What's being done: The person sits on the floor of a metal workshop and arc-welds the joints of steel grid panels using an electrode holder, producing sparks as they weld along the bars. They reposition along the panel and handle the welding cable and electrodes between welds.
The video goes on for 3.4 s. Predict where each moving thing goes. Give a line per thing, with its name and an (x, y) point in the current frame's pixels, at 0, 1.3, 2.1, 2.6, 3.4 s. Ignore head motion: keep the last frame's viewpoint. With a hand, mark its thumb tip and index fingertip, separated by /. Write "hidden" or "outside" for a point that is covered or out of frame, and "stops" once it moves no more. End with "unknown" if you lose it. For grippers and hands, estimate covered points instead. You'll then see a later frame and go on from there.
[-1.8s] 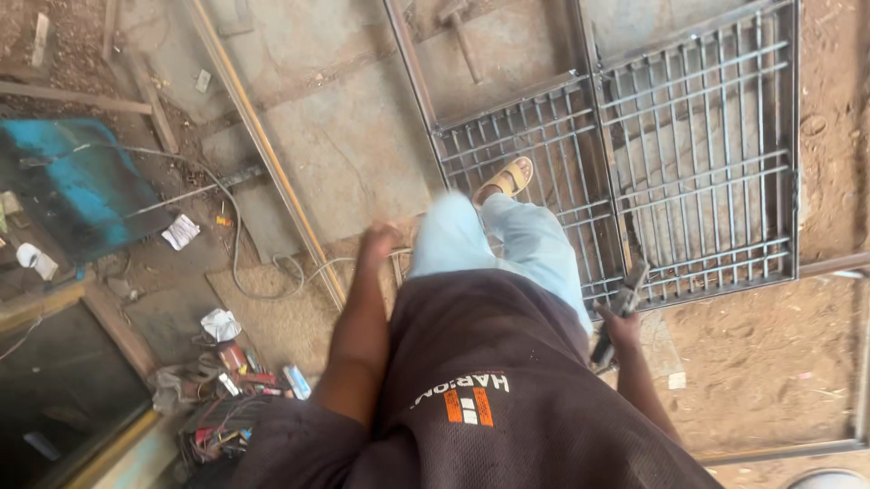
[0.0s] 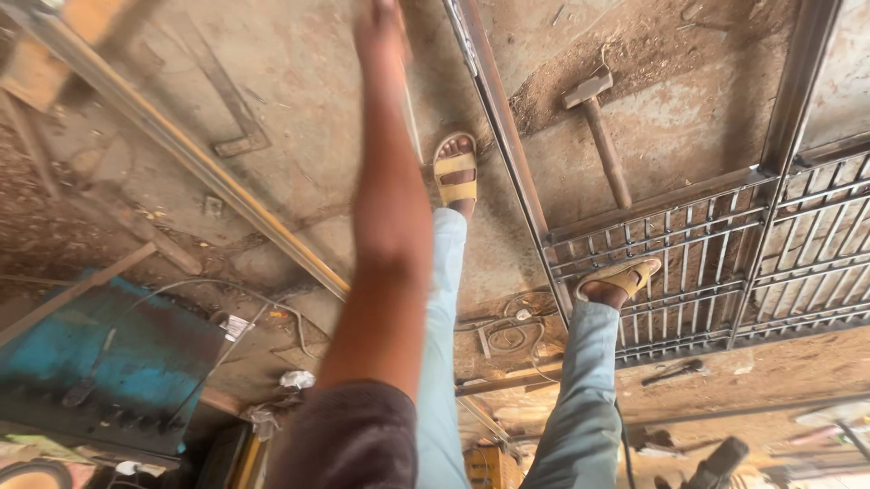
black welding electrode holder: (715, 467) outside outside outside outside
bunch of thin welding electrodes: hidden (674, 476) outside (529, 476) outside
welding cable: (624, 441) outside outside outside outside
right hand: (627, 403)/(648, 396) outside/(732, 482) outside outside outside

